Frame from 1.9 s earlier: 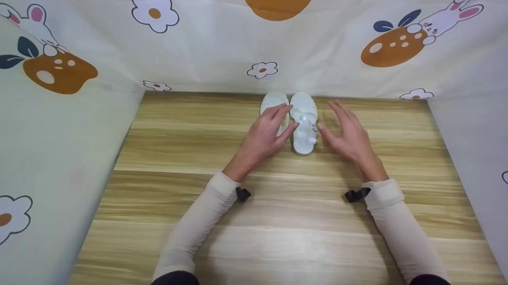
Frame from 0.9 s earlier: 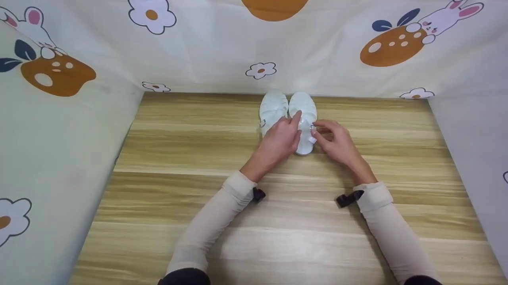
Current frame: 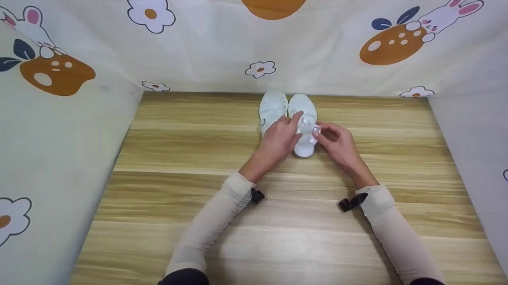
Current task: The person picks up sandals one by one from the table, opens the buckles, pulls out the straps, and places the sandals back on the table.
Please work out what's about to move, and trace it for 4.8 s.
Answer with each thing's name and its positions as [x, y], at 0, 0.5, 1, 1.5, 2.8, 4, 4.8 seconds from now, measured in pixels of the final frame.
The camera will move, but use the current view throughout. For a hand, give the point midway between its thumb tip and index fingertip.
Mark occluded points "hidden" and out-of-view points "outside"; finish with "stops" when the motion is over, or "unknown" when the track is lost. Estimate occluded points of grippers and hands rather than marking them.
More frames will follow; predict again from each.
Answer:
white buckled sandal: [303, 124] [303, 139] [302, 151] [304, 156] stops
left hand: [298, 126] [301, 137] [298, 150] [298, 157] [310, 170] stops
right hand: [311, 134] [315, 149] [313, 165] [310, 170] [316, 173] stops

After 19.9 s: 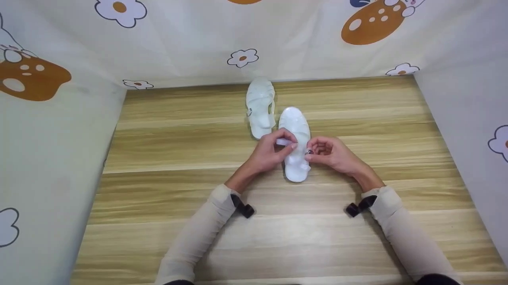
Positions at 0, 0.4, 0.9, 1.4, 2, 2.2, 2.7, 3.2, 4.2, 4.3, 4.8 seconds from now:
white buckled sandal: [295, 143] [295, 144] [295, 144] [297, 139] [300, 116] [298, 111] [296, 107] stops
left hand: [293, 148] [296, 141] [287, 144] [291, 146] [300, 125] [303, 120] [302, 112] [303, 113] [260, 103] [256, 105] [248, 111]
right hand: [304, 157] [302, 155] [303, 153] [305, 150] [305, 128] [305, 121] [304, 114] [304, 112] [266, 113] stops

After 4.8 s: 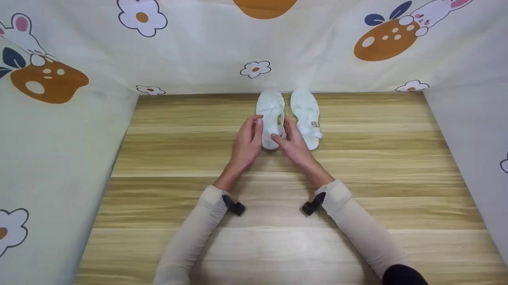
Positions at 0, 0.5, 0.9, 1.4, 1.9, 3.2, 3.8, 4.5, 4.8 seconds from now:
white buckled sandal: [270, 120] [270, 119] [271, 120] [274, 130] [276, 140] stops
left hand: [259, 121] [253, 122] [255, 124] [261, 137] [263, 149] [266, 150] [261, 151] stops
right hand: [275, 126] [273, 128] [274, 131] [278, 142] [282, 155] [267, 150] [270, 155] stops

